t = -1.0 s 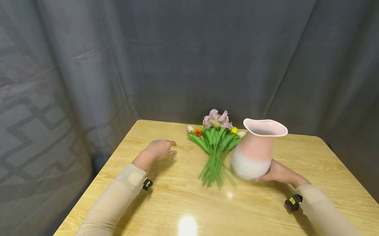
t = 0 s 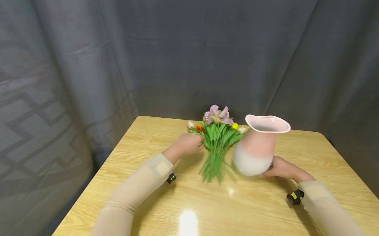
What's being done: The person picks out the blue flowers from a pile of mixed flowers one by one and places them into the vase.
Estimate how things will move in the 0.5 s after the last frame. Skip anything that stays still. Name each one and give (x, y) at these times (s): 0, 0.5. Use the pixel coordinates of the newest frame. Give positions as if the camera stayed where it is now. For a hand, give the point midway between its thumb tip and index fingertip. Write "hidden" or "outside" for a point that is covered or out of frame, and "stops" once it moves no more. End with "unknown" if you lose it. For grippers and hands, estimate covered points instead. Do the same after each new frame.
left hand: (204, 146) (221, 145)

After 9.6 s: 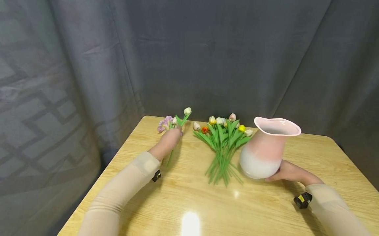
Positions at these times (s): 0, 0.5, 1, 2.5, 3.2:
white tulip: (179, 127) (178, 136) stops
pale pink tulip: (229, 134) (229, 134) (229, 134) (229, 135) (212, 112)
left hand: (181, 132) (174, 146) (179, 143) (231, 148) (211, 125)

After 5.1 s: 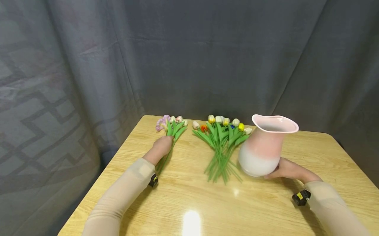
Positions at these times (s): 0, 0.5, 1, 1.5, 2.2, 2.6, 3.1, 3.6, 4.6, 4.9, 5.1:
white tulip: (220, 134) (220, 134) (220, 134) (220, 134) (216, 133) (197, 120) (169, 123) (167, 130) (171, 126) stops
left hand: (172, 142) (194, 127) (221, 143) (224, 150) (217, 141) (199, 126) (170, 127) (167, 135) (172, 136) (189, 128) (202, 123)

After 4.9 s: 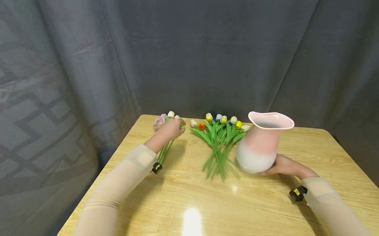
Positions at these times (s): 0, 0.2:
left hand: (187, 126) (199, 121)

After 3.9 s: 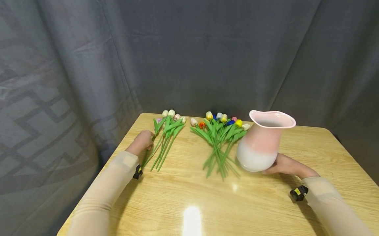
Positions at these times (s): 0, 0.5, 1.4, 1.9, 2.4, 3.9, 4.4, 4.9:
yellow tulip: (228, 136) (228, 136) (228, 136) (228, 136) (225, 134) (157, 127) (160, 129) (163, 124)
left hand: (152, 139) (158, 131) (219, 140) (222, 148) (220, 146) (155, 132) (156, 137) (172, 127)

